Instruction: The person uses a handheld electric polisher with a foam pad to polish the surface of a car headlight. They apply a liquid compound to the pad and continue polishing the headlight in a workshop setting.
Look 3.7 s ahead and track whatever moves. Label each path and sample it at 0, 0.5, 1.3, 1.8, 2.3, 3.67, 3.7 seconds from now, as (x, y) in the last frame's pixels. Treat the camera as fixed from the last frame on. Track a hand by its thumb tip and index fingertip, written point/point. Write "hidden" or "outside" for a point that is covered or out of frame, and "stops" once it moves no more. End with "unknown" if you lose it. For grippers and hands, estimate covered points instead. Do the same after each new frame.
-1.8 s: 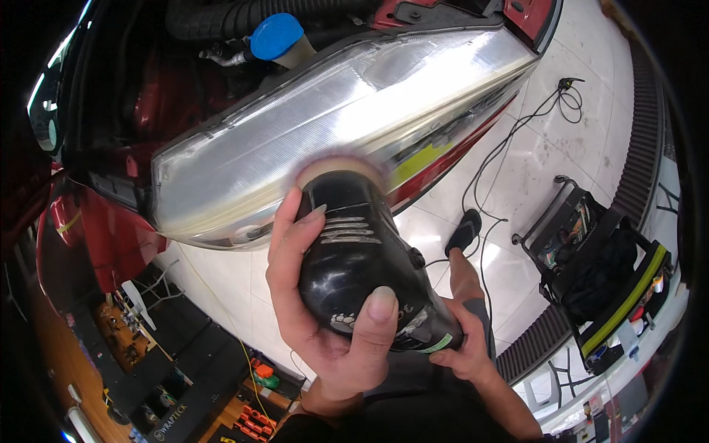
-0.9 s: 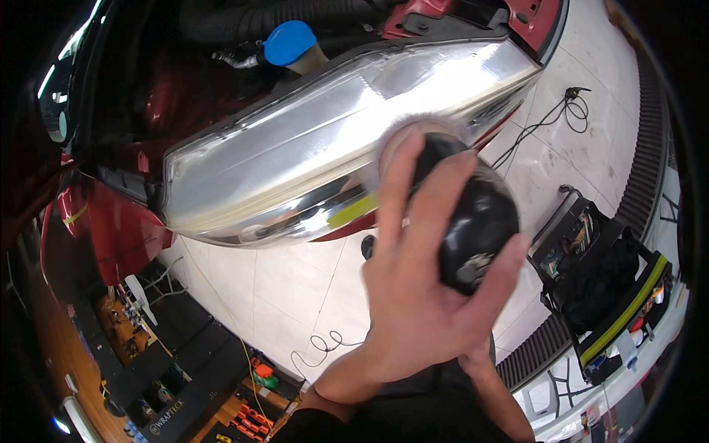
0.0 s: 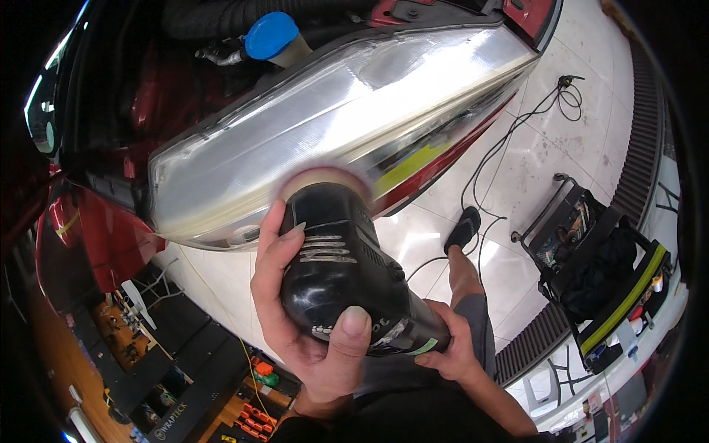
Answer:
black corded electric polisher: (346, 271) (384, 240) (434, 212) (400, 231) (338, 253) (287, 290) (298, 287)
left hand: (364, 313)/(277, 227) (449, 283)/(346, 177) (464, 262)/(417, 164) (403, 293)/(344, 205) (321, 316)/(264, 246) (251, 325)/(214, 267) (266, 329)/(226, 271)
right hand: (410, 361)/(418, 305) (428, 350)/(427, 295) (432, 350)/(419, 314) (403, 363)/(402, 324) (361, 370)/(373, 323) (316, 380)/(334, 337) (322, 381)/(339, 338)

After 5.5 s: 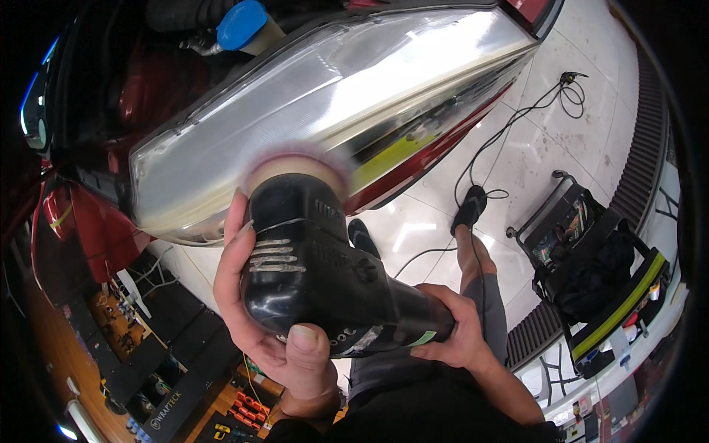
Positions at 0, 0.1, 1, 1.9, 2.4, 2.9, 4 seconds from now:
black corded electric polisher: (321, 271) (323, 269) (401, 217) (451, 169) (444, 175) (462, 160) (498, 131)
left hand: (307, 341)/(231, 217) (314, 338)/(233, 214) (505, 250)/(347, 144) (580, 171)/(474, 70) (546, 203)/(481, 119) (563, 183)/(521, 98) (583, 160)/(567, 81)
right hand: (409, 354)/(415, 292) (410, 352)/(417, 289) (450, 312)/(449, 247) (473, 273)/(460, 217) (475, 261)/(458, 208) (484, 255)/(465, 205) (511, 236)/(473, 191)

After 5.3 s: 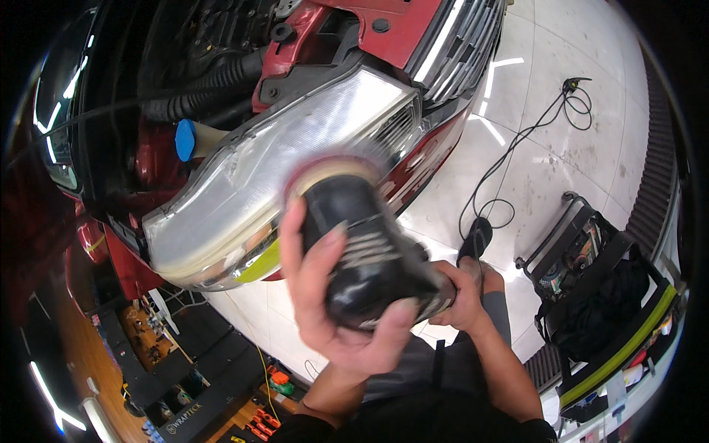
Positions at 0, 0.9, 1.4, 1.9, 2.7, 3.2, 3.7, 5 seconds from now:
black corded electric polisher: (357, 249) (382, 232) (359, 243) (413, 219) (363, 251) (284, 297) (297, 297) (414, 201)
left hand: (412, 305)/(323, 229) (450, 280)/(397, 201) (426, 296)/(366, 221) (401, 309)/(340, 236) (327, 339)/(270, 280) (258, 352)/(218, 299) (276, 352)/(233, 289) (463, 243)/(400, 155)

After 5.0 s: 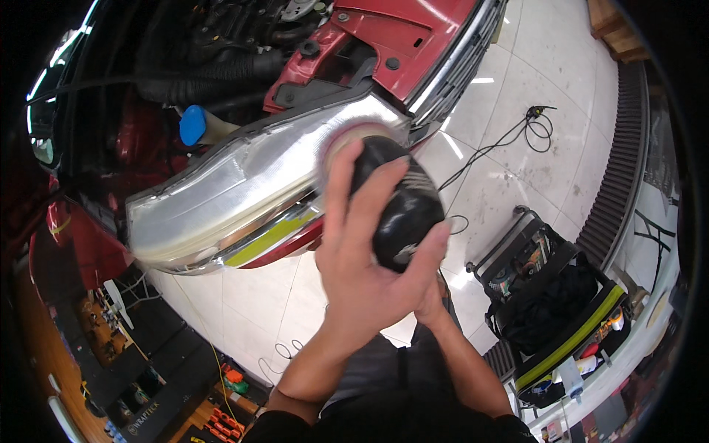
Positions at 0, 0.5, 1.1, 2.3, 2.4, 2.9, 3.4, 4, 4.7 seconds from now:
black corded electric polisher: (393, 202) (320, 252) (317, 268) (225, 297) (228, 297) (283, 279) (279, 276) (246, 281) (183, 290)
left hand: (438, 232)/(404, 167) (343, 287)/(294, 231) (334, 319)/(250, 266) (270, 330)/(203, 287) (274, 330)/(207, 287) (284, 326)/(215, 287) (254, 338)/(200, 281) (214, 338)/(170, 285) (156, 325)/(138, 278)
right hand: (399, 304)/(394, 263) (364, 330)/(364, 290) (348, 332)/(357, 289) (391, 265)/(388, 215) (442, 293)/(450, 261) (339, 344)/(338, 291) (318, 348)/(324, 314) (292, 358)/(302, 333) (234, 351)/(242, 315)

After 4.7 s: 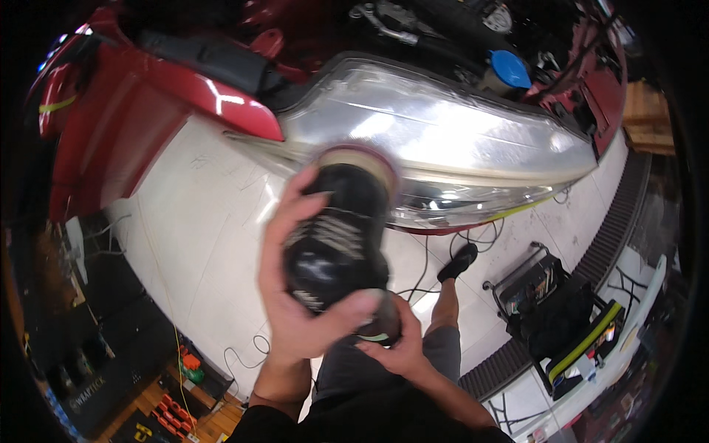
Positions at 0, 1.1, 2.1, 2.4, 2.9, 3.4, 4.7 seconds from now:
black corded electric polisher: (343, 244) (413, 255) (284, 211) (275, 206) (278, 210) (330, 215) (343, 263)
left hand: (377, 301)/(316, 194) (442, 316)/(415, 243) (230, 243)/(228, 170) (225, 240)/(225, 169) (223, 233)/(222, 167) (291, 267)/(258, 188) (306, 288)/(286, 223)
right hand: (358, 345)/(379, 294) (388, 328)/(404, 286) (339, 300)/(365, 262) (338, 299)/(363, 259) (336, 303)/(360, 263) (356, 311)/(385, 274) (398, 315)/(423, 277)

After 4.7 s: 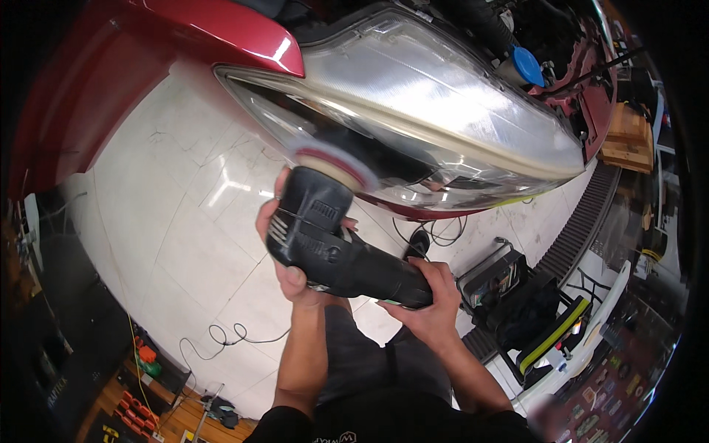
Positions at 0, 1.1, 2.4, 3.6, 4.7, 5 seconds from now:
black corded electric polisher: (330, 241) (295, 213) (431, 255) (518, 216) (529, 215) (530, 218)
left hand: (293, 271)/(265, 190) (241, 237)/(234, 159) (473, 306)/(393, 230) (567, 240)/(567, 196) (579, 232)/(576, 192) (587, 232)/(575, 193)
right hand: (385, 301)/(413, 260) (362, 289)/(387, 242) (456, 291)/(467, 247) (488, 298)/(481, 257) (502, 287)/(495, 247) (502, 284)/(492, 246)

